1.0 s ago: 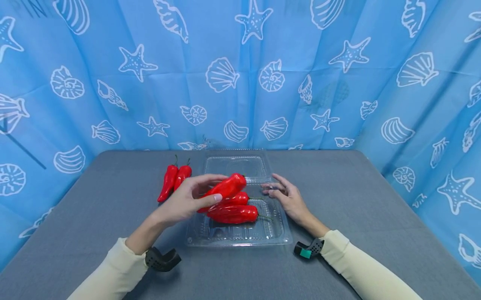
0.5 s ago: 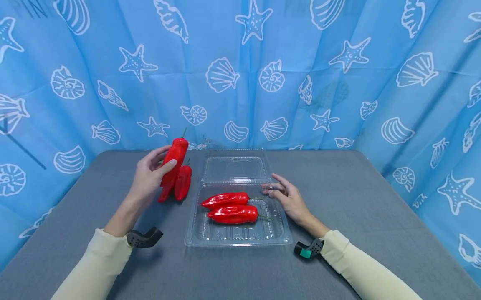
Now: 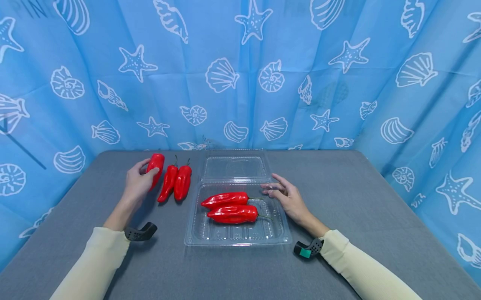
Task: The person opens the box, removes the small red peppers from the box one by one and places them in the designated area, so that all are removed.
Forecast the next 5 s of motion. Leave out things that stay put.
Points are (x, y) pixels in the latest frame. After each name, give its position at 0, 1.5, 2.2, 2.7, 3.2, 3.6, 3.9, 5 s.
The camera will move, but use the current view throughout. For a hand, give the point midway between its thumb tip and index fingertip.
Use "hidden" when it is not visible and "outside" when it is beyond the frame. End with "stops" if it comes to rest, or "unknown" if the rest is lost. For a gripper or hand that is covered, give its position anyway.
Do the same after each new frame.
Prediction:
red pepper: (155, 169) (159, 182) stops
red pepper: (234, 215) (234, 215) (234, 215) (234, 215) (234, 215) (234, 215) (234, 215) (233, 225)
left hand: (158, 164) (158, 175) (157, 168) (180, 163) (222, 185) (242, 206) (245, 215) (245, 225)

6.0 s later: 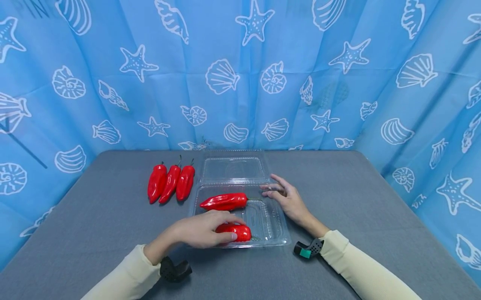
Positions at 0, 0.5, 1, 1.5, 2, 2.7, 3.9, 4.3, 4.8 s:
red pepper: (230, 232) (231, 227) (218, 190) (171, 159) (141, 164) (142, 181) stops
left hand: (245, 234) (245, 227) (229, 189) (180, 155) (146, 157) (145, 173) (146, 175) (145, 175) (142, 168)

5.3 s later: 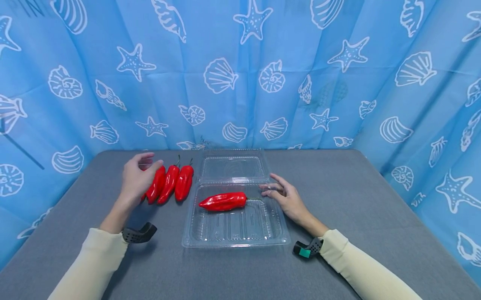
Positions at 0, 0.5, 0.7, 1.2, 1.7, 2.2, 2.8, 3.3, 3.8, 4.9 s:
red pepper: (223, 201) (223, 201) (223, 201) (223, 201) (223, 201) (230, 206) (234, 214) (234, 221) (233, 207) (168, 160)
left hand: (161, 159) (195, 166) (209, 174) (233, 194) (239, 196) (242, 207) (241, 212) (244, 221) (243, 205) (174, 156)

